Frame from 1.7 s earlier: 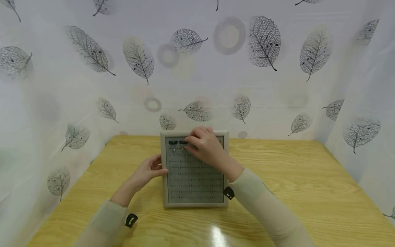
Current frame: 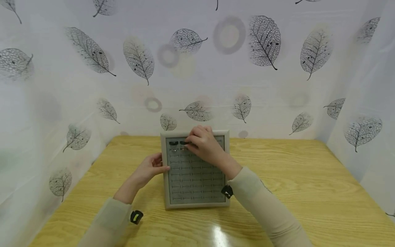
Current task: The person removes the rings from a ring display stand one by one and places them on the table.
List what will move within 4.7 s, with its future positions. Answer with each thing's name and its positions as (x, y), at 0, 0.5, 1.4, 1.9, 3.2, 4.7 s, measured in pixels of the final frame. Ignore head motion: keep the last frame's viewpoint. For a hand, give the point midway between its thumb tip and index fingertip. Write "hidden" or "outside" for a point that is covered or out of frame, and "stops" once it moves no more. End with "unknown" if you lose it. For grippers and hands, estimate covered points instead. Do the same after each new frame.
black ring: (183, 143) (184, 143) (184, 143) (185, 143) (206, 155) (246, 189)
right hand: (185, 144) (185, 144) (185, 144) (185, 144) (208, 157) (247, 192)

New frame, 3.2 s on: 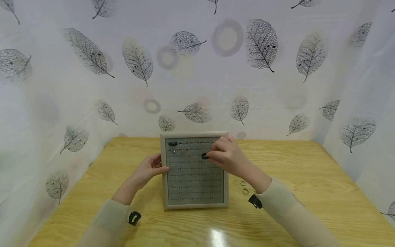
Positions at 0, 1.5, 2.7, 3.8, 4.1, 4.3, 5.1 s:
black ring: (205, 156) (245, 190) (248, 201) stops
right hand: (207, 157) (245, 192) (251, 206) (234, 182) (223, 173) (214, 167) (184, 151)

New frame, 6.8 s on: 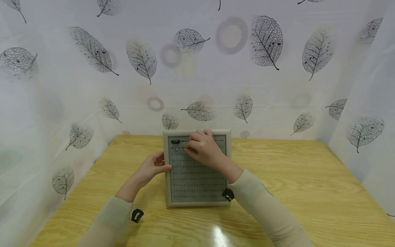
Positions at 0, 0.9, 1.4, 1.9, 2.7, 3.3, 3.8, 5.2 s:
thin gold ring: (185, 148) (211, 162) (236, 172) (253, 185) (260, 197) stops
right hand: (185, 149) (210, 161) (236, 174) (253, 188) (261, 202) (262, 202) (248, 184) (183, 144)

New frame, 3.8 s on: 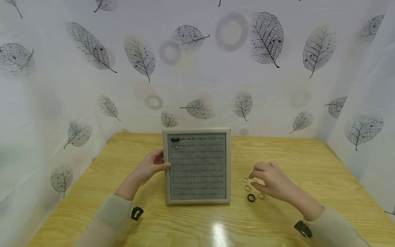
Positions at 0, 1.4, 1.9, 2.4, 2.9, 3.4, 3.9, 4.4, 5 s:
black ring: (175, 139) (175, 139) (174, 140) (174, 141) (174, 141) (181, 145) (207, 159) (235, 173) (251, 193)
right hand: (248, 183) (183, 143) (174, 142) (174, 142) (174, 142) (181, 148) (206, 162) (235, 176) (250, 196)

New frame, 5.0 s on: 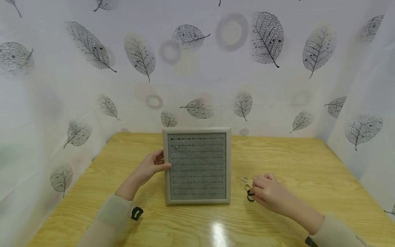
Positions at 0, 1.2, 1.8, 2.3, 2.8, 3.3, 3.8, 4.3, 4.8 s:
black ring: (251, 193) (252, 208) stops
silver ring with a stone: (176, 146) (176, 146) (176, 146) (176, 146) (176, 146) (176, 147) (175, 148) (178, 149) (222, 173)
right hand: (250, 196) (257, 214) (250, 204) (225, 179) (192, 160) (175, 148) (175, 147) (178, 150) (221, 175)

